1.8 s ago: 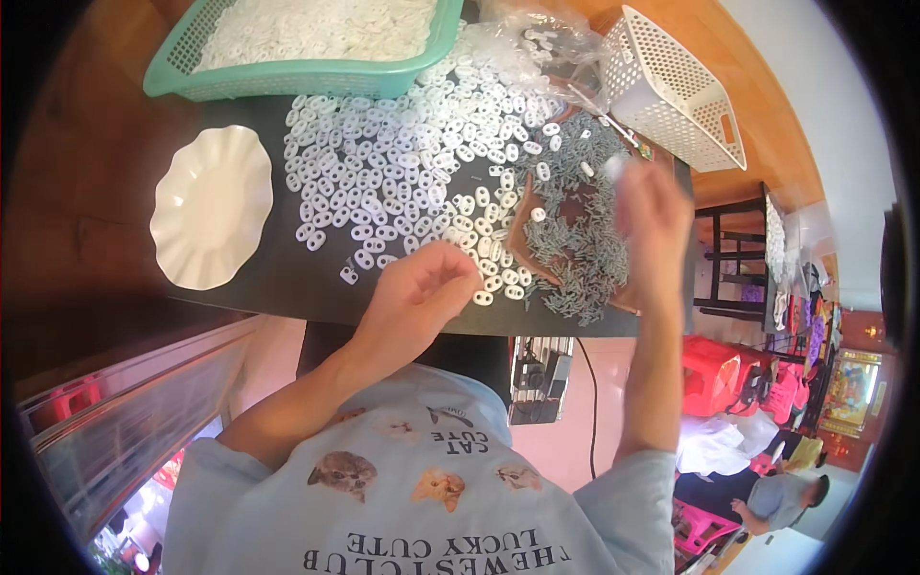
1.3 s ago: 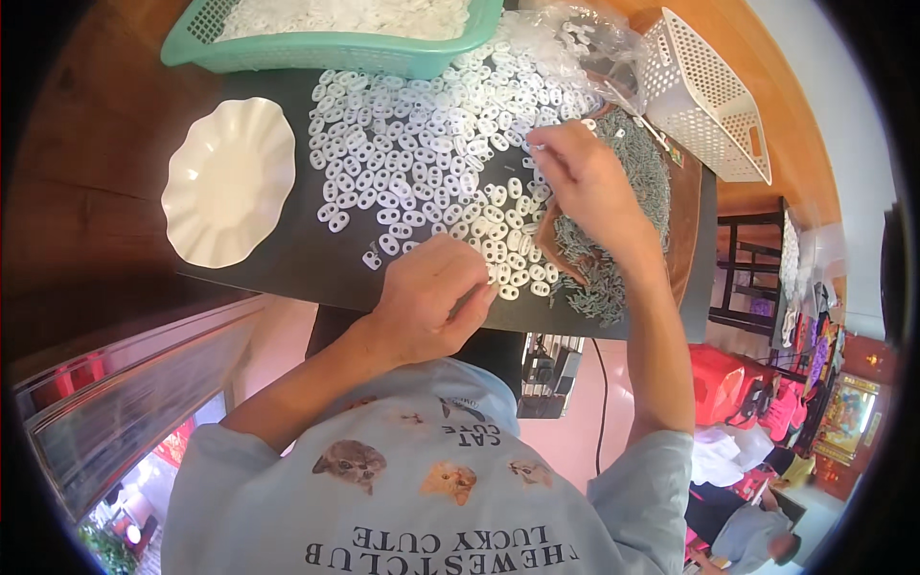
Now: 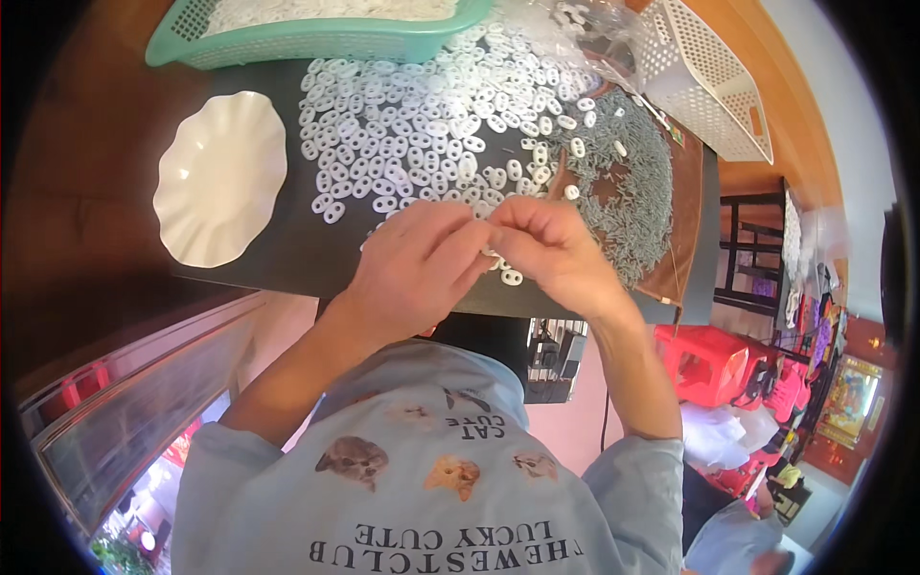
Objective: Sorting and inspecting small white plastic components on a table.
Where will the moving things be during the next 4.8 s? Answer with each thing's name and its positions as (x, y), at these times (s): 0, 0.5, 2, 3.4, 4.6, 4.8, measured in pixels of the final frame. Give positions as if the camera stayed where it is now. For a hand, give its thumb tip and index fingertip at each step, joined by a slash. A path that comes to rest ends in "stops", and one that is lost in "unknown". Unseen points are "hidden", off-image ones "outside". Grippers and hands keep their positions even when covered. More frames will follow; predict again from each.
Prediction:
white oval plastic piece: (489, 250) (497, 243) (471, 209) (499, 233) stops
small gray pin: hidden hidden (509, 151) (514, 215) (510, 221) (510, 221)
left hand: (480, 253)/(486, 227) (490, 251)/(495, 258) (462, 207)/(479, 211) (488, 230)/(498, 240) (499, 232)/(504, 249) (496, 234)/(500, 253)
right hand: (492, 235)/(490, 248) (498, 251)/(511, 257) (522, 162)/(526, 157) (522, 217)/(501, 174) (518, 224)/(509, 187) (517, 228)/(510, 191)

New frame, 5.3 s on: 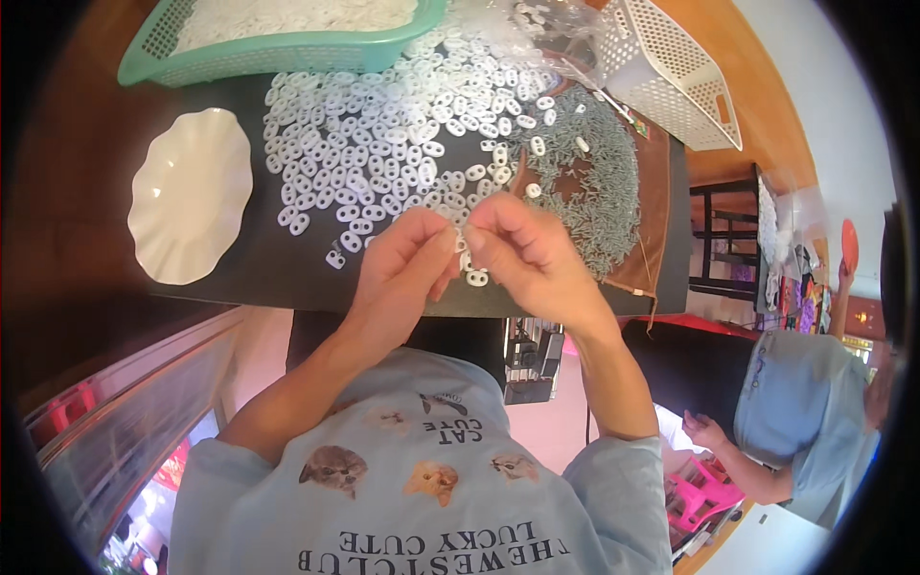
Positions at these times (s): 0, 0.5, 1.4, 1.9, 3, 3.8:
white oval plastic piece: (460, 237) (478, 248) (458, 235) (455, 240) (441, 234) (439, 237)
small gray pin: (466, 230) (482, 241) hidden hidden hidden hidden
left hand: (446, 234)/(451, 249) (465, 243)/(467, 261) (450, 240)/(456, 252) (445, 241)/(454, 254) (427, 239)/(440, 241) (427, 241)/(439, 242)
right hand: (471, 238)/(474, 245) (496, 250)/(501, 252) (588, 182)/(583, 165) (592, 177)/(584, 160) (638, 220)/(626, 205) (544, 271)/(600, 201)

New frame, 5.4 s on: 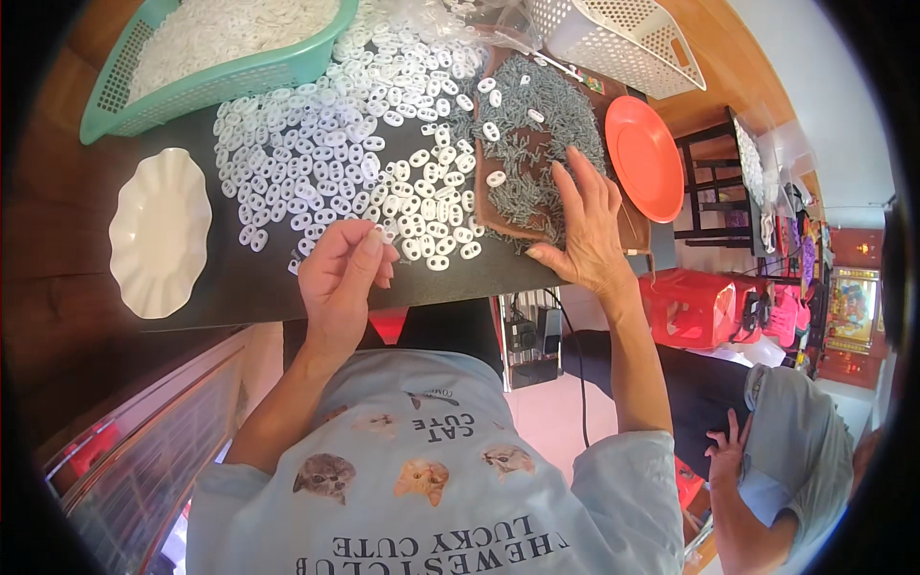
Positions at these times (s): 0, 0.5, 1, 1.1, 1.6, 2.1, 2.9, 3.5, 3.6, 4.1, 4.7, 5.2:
white oval plastic piece: (382, 233) (380, 232) (387, 227) (388, 227) (392, 231) (393, 232) (382, 219) (408, 226) (411, 227) (407, 223) (412, 225) (429, 226)
white oval plastic piece: hidden hidden hidden hidden hidden (400, 104) (417, 167) (426, 206) (427, 207) (416, 214) (419, 220) (436, 214)
left hand: (370, 240)/(382, 240) (368, 243)/(379, 237) (376, 236)/(389, 232) (380, 239)/(391, 233) (386, 243)/(397, 237) (388, 242)/(398, 236) (375, 226)/(389, 225) (402, 232)/(412, 239) (405, 236)/(415, 242) (402, 236)/(412, 243) (401, 230)/(415, 244) (413, 221)/(431, 223)
right hand: (527, 253)/(561, 164) (542, 207)/(557, 155) (489, 135)/(479, 111) (448, 109)/(438, 91) (437, 114)/(426, 104) (416, 115)/(412, 105) (417, 160)/(417, 153) (429, 197)/(425, 189) (430, 202)/(424, 192) (421, 210)/(417, 198) (422, 212)/(418, 201) (424, 242)/(436, 206)

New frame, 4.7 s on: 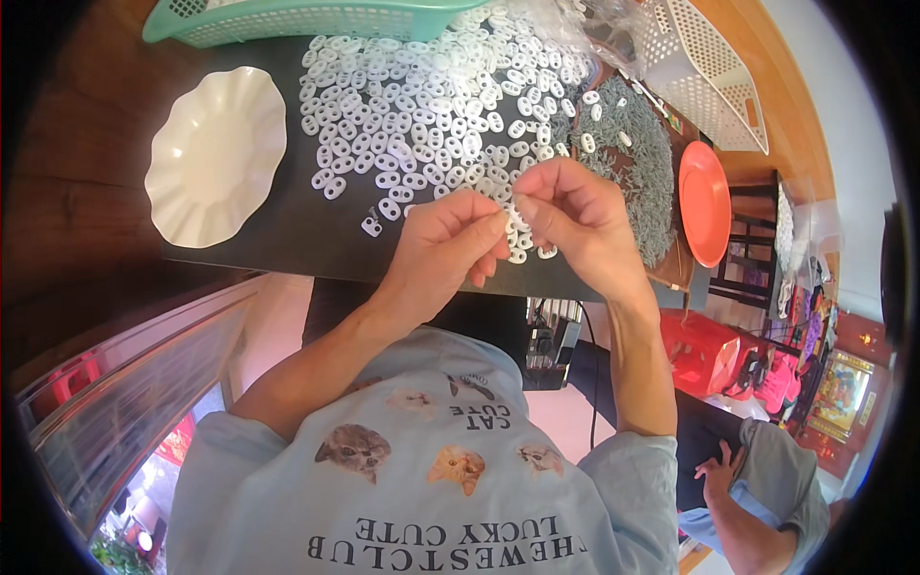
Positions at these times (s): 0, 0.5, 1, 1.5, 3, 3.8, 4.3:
white oval plastic piece: (509, 214) (526, 220) (530, 235) (522, 245) (518, 255) hidden hidden
white oval plastic piece: (517, 211) (535, 210) (536, 230) (529, 237) (522, 254) hidden hidden
left hand: (498, 216)/(505, 234) (512, 211)/(527, 217) (523, 216)/(524, 232) (518, 227)/(518, 242) (515, 232)/(515, 253) (487, 238)/(491, 252) (469, 275)/(454, 293)
right hand: (523, 204)/(520, 192) (518, 234)/(538, 202) (526, 248)/(540, 213) (518, 267)/(539, 232) (501, 272)/(538, 254) (481, 279)/(506, 253) (467, 319)/(488, 294)

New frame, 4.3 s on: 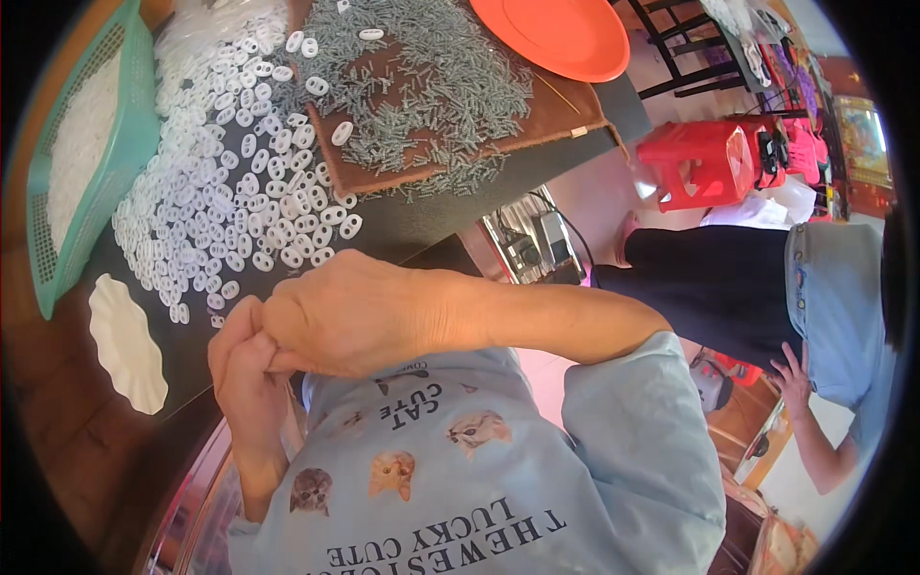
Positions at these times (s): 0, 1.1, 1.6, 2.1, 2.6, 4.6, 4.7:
white oval plastic piece: hidden hidden hidden hidden (312, 305) (513, 21) (513, 21)
white oval plastic piece: hidden hidden hidden hidden (311, 297) (514, 18) (514, 18)
left hand: (261, 329)/(265, 350) (259, 354)/(271, 363) (254, 370)/(275, 352) (252, 376)/(273, 353) (273, 311)/(293, 332) (256, 297)/(255, 304) (258, 298)/(254, 304)
right hand: (283, 368)/(297, 328) (292, 383)/(308, 348) (289, 391)/(315, 360) (289, 394)/(314, 364) (296, 313)/(307, 305) (384, 70)/(379, 55) (379, 76)/(374, 62)

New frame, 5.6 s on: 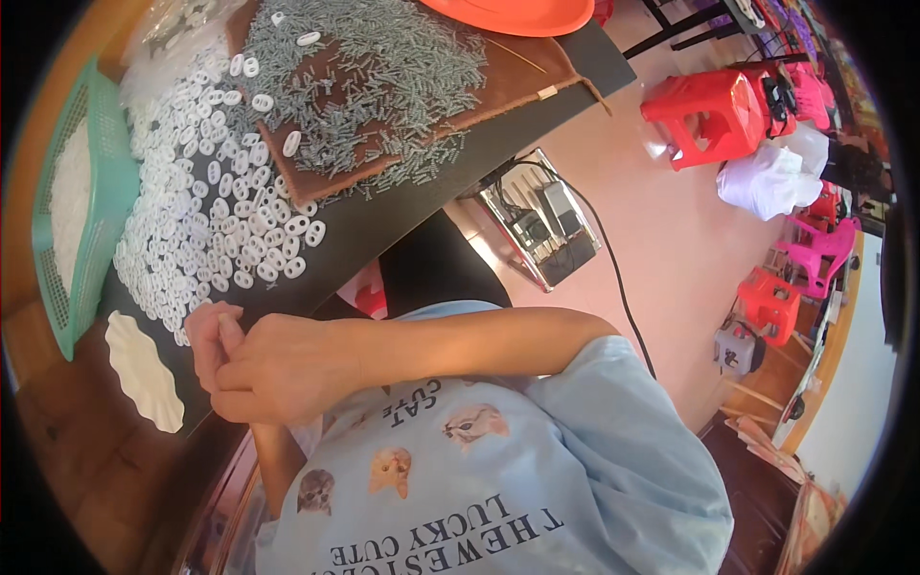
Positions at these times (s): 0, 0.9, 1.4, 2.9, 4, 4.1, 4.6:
right hand: (264, 410)/(250, 396) (252, 400)/(247, 380) (254, 400)/(250, 381) (249, 399)/(231, 379) stops

